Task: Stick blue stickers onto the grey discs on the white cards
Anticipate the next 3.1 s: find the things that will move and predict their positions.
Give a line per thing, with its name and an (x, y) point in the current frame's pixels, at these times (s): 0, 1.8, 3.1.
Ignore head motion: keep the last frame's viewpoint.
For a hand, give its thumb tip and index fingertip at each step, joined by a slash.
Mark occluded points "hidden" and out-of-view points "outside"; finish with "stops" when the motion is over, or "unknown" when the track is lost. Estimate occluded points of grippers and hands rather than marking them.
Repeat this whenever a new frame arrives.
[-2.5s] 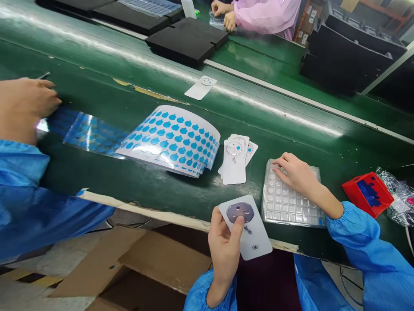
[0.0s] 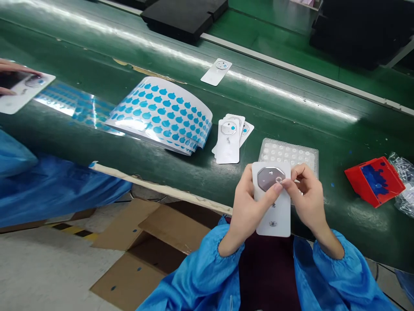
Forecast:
white card with grey disc: (272, 198) (345, 109) (345, 109)
white card with grey disc: (216, 72) (274, 54) (293, 204)
left hand: (281, 181)/(271, 177) (297, 53)/(286, 53) (293, 193)/(279, 212)
right hand: (285, 178)/(290, 186) (355, 127)/(348, 118) (306, 181)/(305, 189)

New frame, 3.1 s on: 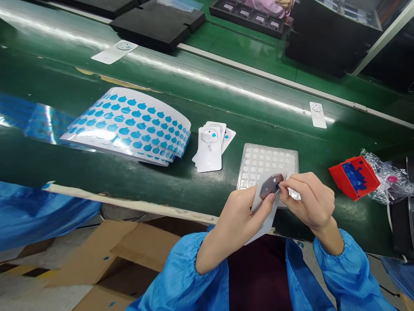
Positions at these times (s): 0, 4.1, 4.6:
right hand: (283, 182)/(281, 189) (277, 196)/(272, 188) (277, 194)/(271, 191)

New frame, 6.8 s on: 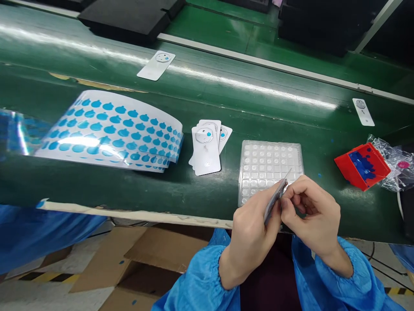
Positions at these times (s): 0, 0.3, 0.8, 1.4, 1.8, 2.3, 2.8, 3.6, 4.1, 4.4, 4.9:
white card with grey disc: (276, 200) (271, 207) (272, 206) (278, 207) (278, 210) (279, 210) (277, 199) (280, 196) (277, 204) (280, 204) (278, 200)
small blue sticker: (283, 191) (309, 192) (363, 180) (315, 184) (312, 185) (308, 183) (299, 187) (290, 191) (284, 190) (292, 195) (292, 197)
left hand: (278, 201)/(291, 187) (271, 196)/(281, 196) (276, 185)/(282, 192) (283, 193)/(292, 195) (285, 194)/(293, 199) (285, 192)/(291, 201) (281, 194)/(288, 195) (284, 196)/(289, 186) (280, 191)/(283, 192) (280, 193)/(283, 194) (281, 194)/(274, 169)
right hand: (284, 199)/(287, 207) (314, 190)/(318, 198) (363, 177)/(369, 185) (316, 185)/(317, 185) (311, 186)/(312, 183) (307, 183)/(305, 181) (302, 190)/(300, 191) (292, 193)/(296, 188) (292, 193)/(289, 188) (298, 196)/(295, 193) (297, 199)/(320, 181)

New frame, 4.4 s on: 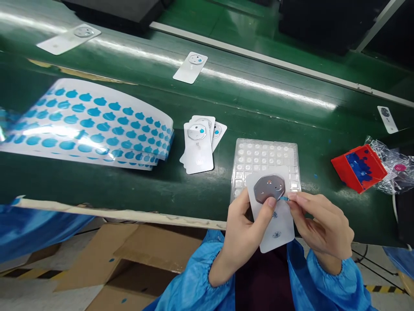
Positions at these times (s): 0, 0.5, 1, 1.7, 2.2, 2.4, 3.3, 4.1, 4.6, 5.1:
white card with grey disc: (272, 208) (270, 204) (274, 198) (270, 200) (264, 214) (262, 217) (263, 216) (265, 207) (248, 200) (248, 200)
small blue sticker: (285, 199) (285, 201) (279, 194) hidden hidden hidden (266, 196) (267, 190) (254, 186) (252, 178)
left hand: (273, 196)/(276, 197) (273, 197)/(266, 171) (270, 199)/(279, 174) (277, 196)/(273, 202) (272, 191)/(265, 203) (272, 190)/(265, 202) (267, 180)/(257, 195) (258, 175)/(257, 190) (239, 180)/(242, 188) (239, 180)/(240, 186)
right hand: (292, 199)/(287, 197) (290, 202)/(314, 186) (287, 198)/(292, 195) (290, 203)/(293, 218) (283, 210)/(289, 228) (282, 209)/(289, 229) (278, 201)/(271, 198) (274, 204)/(269, 197) (258, 187)/(265, 183) (259, 180)/(259, 182)

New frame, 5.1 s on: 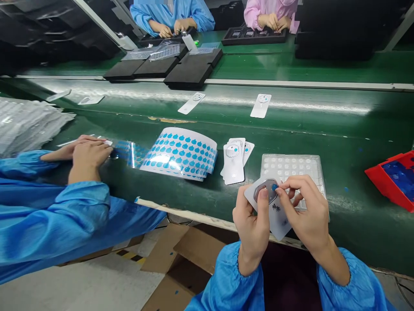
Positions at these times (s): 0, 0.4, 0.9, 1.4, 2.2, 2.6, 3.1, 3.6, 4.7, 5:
white card with grey disc: (272, 206) (271, 203) (273, 206) (271, 205) (271, 200) (265, 196) (251, 196) (216, 208) (239, 215) (243, 220)
white card with grey disc: (261, 105) (261, 105) (261, 105) (261, 105) (261, 105) (261, 105) (261, 105) (272, 97) (226, 162) (226, 162)
left hand: (264, 188)/(265, 193) (263, 184)/(265, 191) (263, 185)/(264, 195) (262, 184)/(264, 194) (265, 185)/(266, 190) (259, 182)/(257, 192) (241, 178)/(243, 191) (199, 189)/(212, 190) (231, 187)/(236, 196) (235, 191)/(242, 199)
right hand: (281, 189)/(280, 190) (284, 189)/(276, 182) (282, 196)/(273, 188) (279, 202)/(271, 194) (277, 193)/(271, 190) (383, 179)/(379, 175) (403, 147)/(412, 158) (282, 120)/(281, 112) (258, 204)/(237, 200) (260, 209)/(242, 199)

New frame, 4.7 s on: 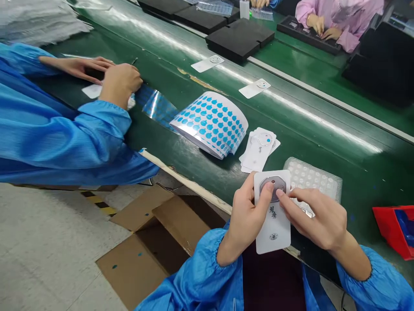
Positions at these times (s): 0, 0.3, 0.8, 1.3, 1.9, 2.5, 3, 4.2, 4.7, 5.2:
white card with grey disc: (272, 212) (277, 218) (278, 221) (279, 226) (284, 229) stops
left hand: (271, 181)/(270, 192) (275, 187)/(276, 196) (277, 190)/(276, 202) (284, 197)/(280, 212) (288, 196)/(281, 214) (291, 202)/(288, 216) (292, 203)/(294, 214) (291, 195)/(286, 210) (292, 199)/(287, 214) (293, 196)/(290, 209)
right hand: (293, 207)/(277, 197) (295, 213)/(281, 198) (293, 217)/(283, 206) (294, 216)/(287, 211) (292, 217)/(291, 215) (294, 220)/(293, 221) (298, 220)/(297, 220) (308, 215)/(302, 208) (306, 213)/(301, 214) (309, 216)/(305, 216)

